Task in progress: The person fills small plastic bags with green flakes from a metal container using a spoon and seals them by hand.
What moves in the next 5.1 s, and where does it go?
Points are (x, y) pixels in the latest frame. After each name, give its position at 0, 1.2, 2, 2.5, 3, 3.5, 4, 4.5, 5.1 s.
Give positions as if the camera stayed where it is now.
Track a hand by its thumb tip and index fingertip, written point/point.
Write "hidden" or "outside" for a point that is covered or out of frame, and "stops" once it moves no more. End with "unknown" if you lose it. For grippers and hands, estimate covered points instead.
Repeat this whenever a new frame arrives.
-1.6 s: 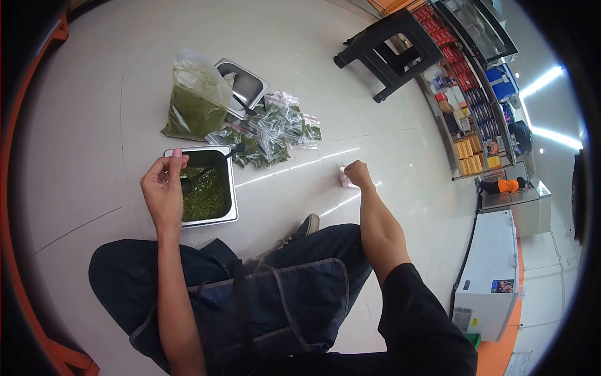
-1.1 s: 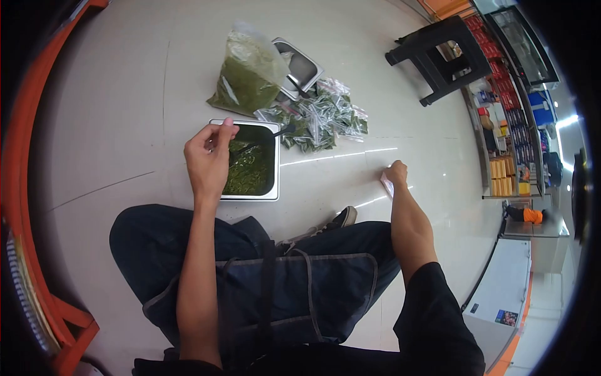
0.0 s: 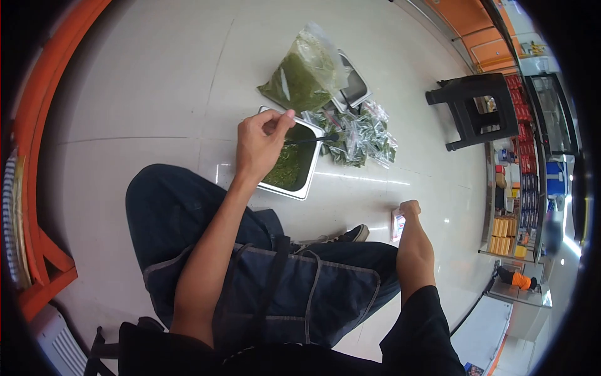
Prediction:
small clear zip bag: hidden hidden hidden hidden hidden hidden (358, 163) (342, 152) (332, 162)
left hand: (293, 111)/(290, 123) (292, 111)/(290, 124) (292, 110)/(289, 122) (294, 112)/(290, 124) (294, 114)/(290, 126) (298, 115)/(293, 127) (336, 167)/(339, 161) (334, 162)/(333, 157) (330, 167)/(325, 158)
right hand: (402, 208)/(406, 207) (399, 216)/(404, 217) (401, 215)/(405, 212) (399, 212)/(402, 212) (404, 212)/(403, 211) (428, 176)/(428, 177) (378, 152)/(374, 148) (344, 176)/(351, 160) (338, 179)/(341, 166)

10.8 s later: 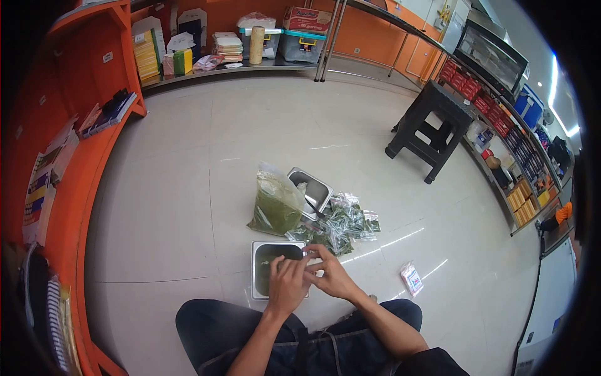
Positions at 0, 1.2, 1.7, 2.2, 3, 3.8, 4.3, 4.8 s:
small clear zip bag: (305, 256) (244, 260) (253, 261) (257, 258) (263, 260) (254, 259) stops
black plastic spoon: (295, 256) (295, 256) (306, 258) (308, 270) (301, 276) (298, 269) stops
left hand: (309, 276)/(308, 259) (255, 253)/(245, 254) (266, 260)/(256, 260) (269, 260)/(262, 257) (277, 261)/(269, 257) (261, 262)/(254, 258) stops
right hand: (304, 276)/(304, 269) (301, 265)/(298, 252) (313, 259)/(315, 258) (317, 273)/(320, 277) (315, 275)/(310, 272) (321, 268)/(316, 268) stops

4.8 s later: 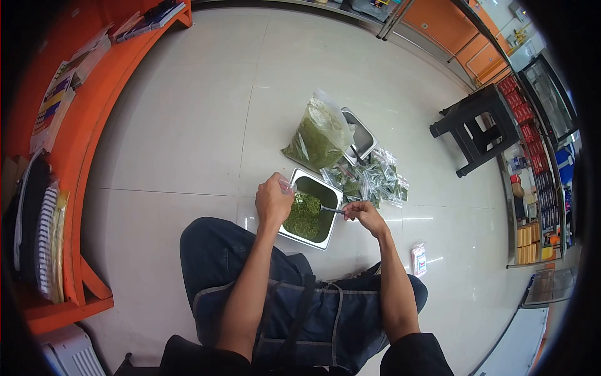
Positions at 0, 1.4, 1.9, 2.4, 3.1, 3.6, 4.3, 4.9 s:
small clear zip bag: (285, 186) (315, 197) (319, 203) (314, 197) (299, 187) (330, 197) stops
black plastic spoon: (329, 210) (346, 201) (343, 205) (342, 196) (342, 206) hidden hidden hidden
left hand: (289, 191)/(284, 185) (306, 197)/(311, 190) (310, 206)/(317, 194) (324, 203)/(316, 192) (317, 192)/(300, 179) (319, 182)/(323, 184) (328, 191)/(328, 188) (326, 191)/(327, 187)
right hand: (347, 215)/(343, 216) (369, 205)/(364, 205) (361, 208)/(358, 206) (364, 202)/(359, 196) (363, 208)/(360, 207) (338, 193)/(338, 190) (347, 196)/(348, 193) (347, 199)/(349, 198)

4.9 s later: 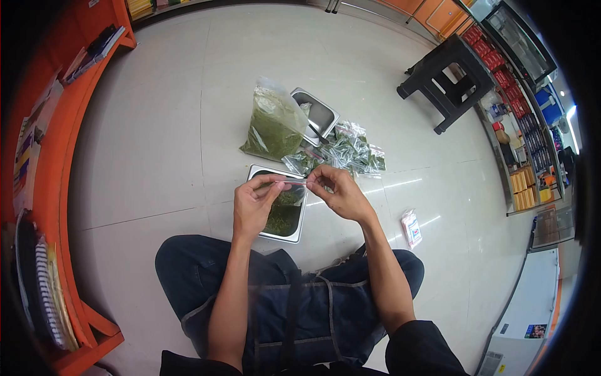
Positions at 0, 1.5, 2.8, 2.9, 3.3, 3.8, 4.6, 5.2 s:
small clear zip bag: (292, 192) (292, 195) (296, 196) (297, 194) (287, 200) (282, 195) (293, 187) (322, 165)
left hand: (282, 183)/(283, 178) (292, 194)/(293, 189) (285, 188)/(288, 186) (284, 188)/(287, 186) (293, 193)/(281, 172) (292, 190)/(271, 168) (284, 185)/(269, 174) (279, 181)/(260, 161)
right hand: (308, 186)/(311, 184) (304, 195)/(308, 189) (306, 190)/(310, 186) (308, 189)/(312, 185) (302, 196)/(304, 192) (298, 191)/(302, 190) (304, 183)/(306, 183) (338, 160)/(335, 161)

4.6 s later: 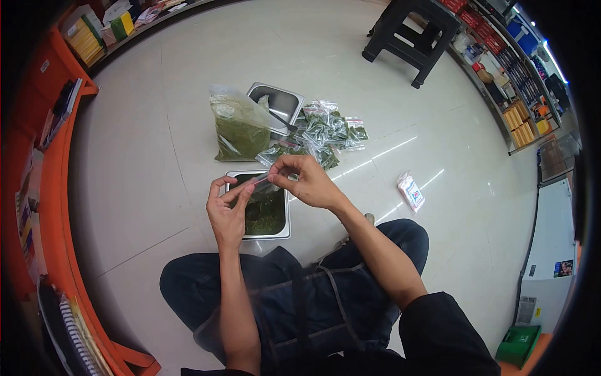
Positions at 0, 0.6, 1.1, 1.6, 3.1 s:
small clear zip bag: (262, 186) (285, 156) hidden hidden hidden
white and red pack of zip bags: (410, 191) (410, 191) (410, 191) (410, 192) (396, 164)
left hand: (252, 187)/(236, 179) (245, 184)/(224, 170) (210, 180)/(206, 176) (208, 181)/(206, 178) (214, 180)/(214, 176)
right hand: (271, 180)/(274, 178) (299, 146)/(297, 148) (376, 109)/(377, 107) (400, 169)/(406, 170) (400, 157)/(396, 151)

